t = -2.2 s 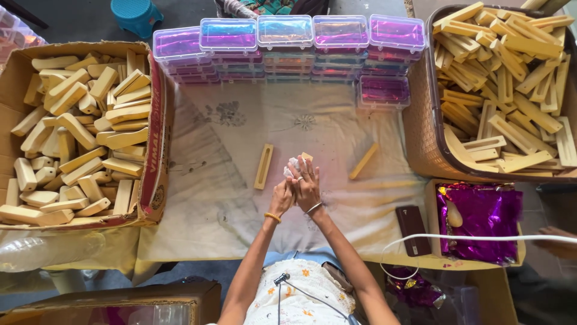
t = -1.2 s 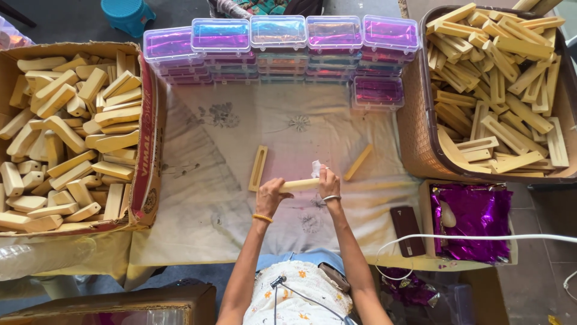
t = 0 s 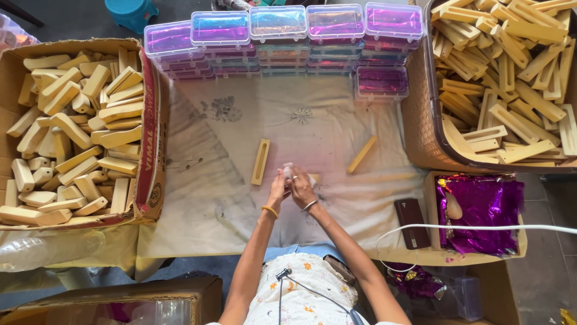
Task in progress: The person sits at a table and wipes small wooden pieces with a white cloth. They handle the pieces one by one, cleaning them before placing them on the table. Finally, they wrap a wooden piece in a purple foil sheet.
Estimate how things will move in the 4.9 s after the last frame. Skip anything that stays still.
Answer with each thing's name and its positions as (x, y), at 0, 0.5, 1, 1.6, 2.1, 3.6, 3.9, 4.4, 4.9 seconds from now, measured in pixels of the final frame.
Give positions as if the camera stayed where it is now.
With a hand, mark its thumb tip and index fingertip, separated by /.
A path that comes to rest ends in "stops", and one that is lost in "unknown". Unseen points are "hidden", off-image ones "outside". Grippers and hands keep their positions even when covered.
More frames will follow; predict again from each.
slotted wooden piece: (302, 180) (294, 182) (290, 175) (303, 163) (305, 173) (299, 185) (305, 182) (304, 181) (296, 175)
white cloth: (288, 172) (301, 178) (306, 172) (293, 168) (296, 171) (305, 173) (308, 168) (316, 169) (317, 174)
left hand: (280, 169)/(291, 175) (279, 172)/(288, 177) (267, 167)/(266, 155) (276, 168)/(278, 158) (276, 165)/(277, 160) (309, 195)/(295, 189) (304, 190)/(301, 182) (298, 185)/(292, 174) (285, 175)/(281, 171)
right hand: (289, 180)/(289, 169) (297, 181)/(296, 169) (293, 179)/(298, 164) (283, 179)/(281, 164) (285, 179)/(284, 168) (306, 173)/(307, 165) (316, 163)/(316, 166) (324, 164)/(314, 169) (320, 179)/(316, 171)

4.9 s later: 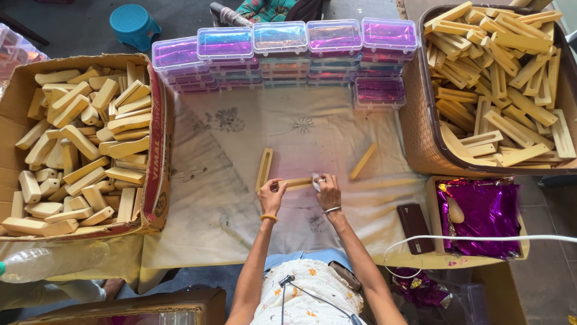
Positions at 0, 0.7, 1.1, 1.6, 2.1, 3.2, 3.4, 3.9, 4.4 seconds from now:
white cloth: (317, 181) (314, 186) (304, 185) (303, 182) (301, 183) (299, 180) (288, 184) (277, 184) (306, 177)
left hand: (286, 183)/(281, 180) (293, 180)/(291, 177) (290, 179)/(288, 172) (292, 180)/(289, 171) (290, 181)/(288, 173) (282, 179)/(291, 181) (274, 179)/(285, 189) (284, 180)/(275, 178) (287, 184)/(283, 180)
right hand: (320, 186)/(316, 179) (313, 185)/(311, 180) (302, 185)/(303, 181) (303, 185)/(302, 179) (301, 187)/(300, 181) (292, 192)/(291, 177) (284, 197)/(278, 183) (284, 194)/(279, 180) (305, 183)/(302, 173)

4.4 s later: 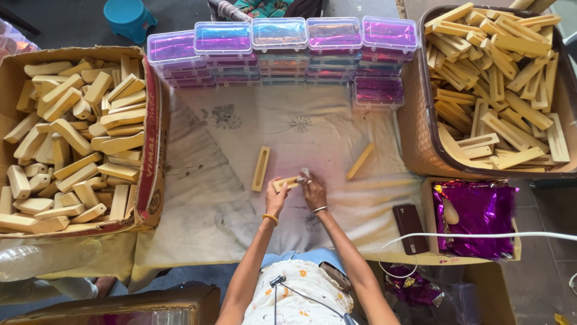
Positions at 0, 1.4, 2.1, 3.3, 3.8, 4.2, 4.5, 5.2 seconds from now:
slotted wooden piece: (289, 183) (277, 174) (295, 190) (306, 183) (315, 183) (307, 201) (311, 176) (268, 187)
white cloth: (305, 175) (307, 172) (302, 178) (301, 187) (314, 184) (321, 189) (301, 188) (326, 181)
left hand: (286, 183)/(282, 178) (280, 180)/(282, 183) (294, 198)/(285, 195) (297, 193)/(294, 212) (306, 198)/(298, 200) (299, 205)/(298, 208) (293, 193)/(295, 196) (249, 189)/(249, 188)
right hand: (304, 182)/(301, 172) (306, 180)/(309, 165) (306, 177)/(305, 177) (313, 177)/(304, 174) (325, 174)/(315, 177) (332, 171)/(326, 177) (295, 183)/(298, 185) (308, 184)/(334, 170)

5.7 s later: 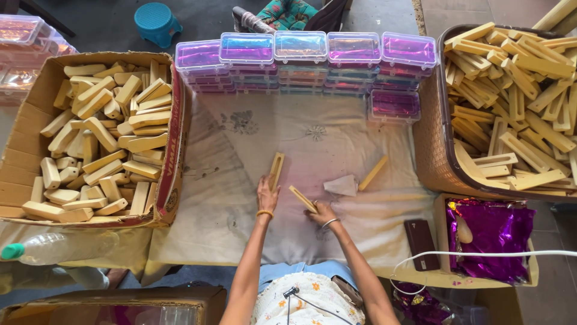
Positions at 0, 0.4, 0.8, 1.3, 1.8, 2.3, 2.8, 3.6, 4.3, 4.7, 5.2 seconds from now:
slotted wooden piece: (304, 200) (360, 160) (330, 172) (304, 185) (304, 188) (303, 190) (310, 187) (361, 179) stops
slotted wooden piece: (275, 173) (281, 172) (306, 187) (303, 189) (304, 192) (303, 194) (319, 188) (362, 171) stops
purple and silver foil sheet: (491, 237) (491, 237) (491, 237) (491, 237) (491, 237) (491, 237) (491, 237) (491, 237) (496, 219) (497, 215) (505, 210)
left hand: (279, 186)/(271, 173) (280, 194)/(279, 180) (284, 195)/(293, 183) (284, 197)/(284, 185) (285, 204)/(287, 188) (289, 203)/(286, 188) (293, 206)/(285, 190) (291, 206)/(280, 193) (295, 206)/(277, 194) (303, 204)/(288, 194) (301, 209)/(291, 201)
right hand: (304, 212)/(310, 211) (345, 168)/(350, 171) (327, 179)/(335, 178) (316, 191)/(315, 176) (316, 191)/(310, 181) (313, 196)/(308, 184) (313, 202)/(318, 179) (535, 212)/(568, 217) (537, 222)/(539, 222) (540, 213)/(543, 210) (556, 210)/(559, 211)

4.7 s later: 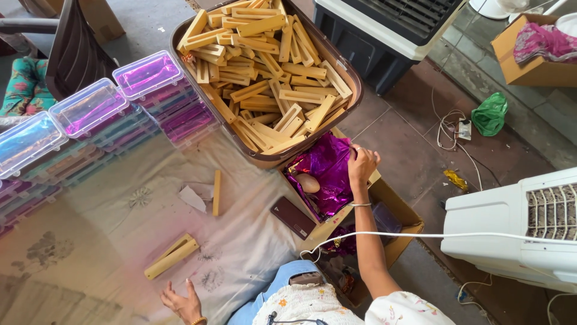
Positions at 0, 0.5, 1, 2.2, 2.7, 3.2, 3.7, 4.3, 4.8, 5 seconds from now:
slotted wooden piece: (173, 260) (173, 260) (173, 260) (173, 260) (173, 260) (173, 260) (173, 260) (173, 260) (166, 279) (165, 274)
slotted wooden piece: (169, 253) (169, 253) (169, 253) hidden hidden hidden hidden hidden (192, 250) (195, 243)
purple and silver foil sheet: (328, 172) (331, 163) (379, 164) (174, 261) (188, 248) (187, 245) (194, 250) (191, 251) (174, 269) (181, 272)
left hand: (188, 278)/(167, 281) (189, 284)/(175, 284) (192, 280)/(180, 278) (182, 286)/(159, 287) (199, 271)/(147, 269) (198, 257)/(190, 245) (178, 268)/(181, 262) (196, 257)/(175, 250) (192, 276)/(153, 279) (192, 281)/(150, 286)
right hand: (352, 148)/(352, 145) (360, 138)/(362, 137) (412, 133)/(408, 123) (179, 240)/(176, 232) (208, 234)/(213, 215) (198, 238)/(205, 216) (205, 241)/(198, 241) (209, 252)/(213, 247) (218, 252)/(206, 239) (215, 245)/(203, 237)

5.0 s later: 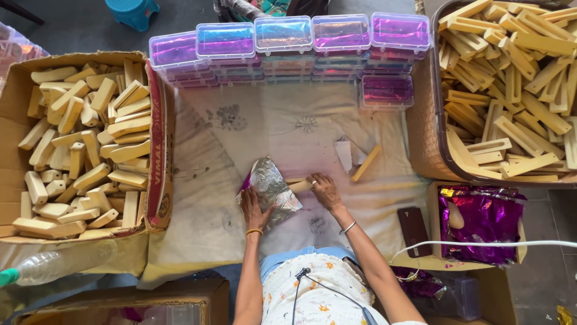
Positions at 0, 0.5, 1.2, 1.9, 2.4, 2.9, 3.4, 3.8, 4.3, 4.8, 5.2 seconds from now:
slotted wooden piece: (300, 186) (297, 183) (356, 162) (304, 169) (305, 169) (302, 164) (300, 160) (300, 158) (297, 158) (295, 162) (298, 164)
slotted wooden piece: (307, 179) (322, 172) (345, 162) hidden hidden hidden hidden hidden (296, 165) stops
purple and silver foil sheet: (270, 190) (268, 193) (304, 184) (303, 185) (303, 186) (304, 186) (303, 188) stops
left hand: (277, 203)/(249, 183) (278, 207)/(250, 185) (318, 202)/(305, 174) (312, 206)/(307, 184) (313, 207)/(307, 182) (313, 207)/(306, 184) (306, 207)/(307, 184) (311, 208)/(307, 185) (315, 215)/(318, 195) (313, 211)/(317, 194) (312, 215)/(322, 202)
right hand: (310, 191)/(308, 177) (309, 186)/(307, 174) (343, 178)/(352, 168) (314, 178)/(319, 171) (317, 179)/(318, 166) (315, 173)/(316, 163) (312, 169)/(315, 159) (306, 165)/(309, 149) (307, 161)/(304, 154) (305, 170)/(304, 153) (306, 171)/(305, 158)

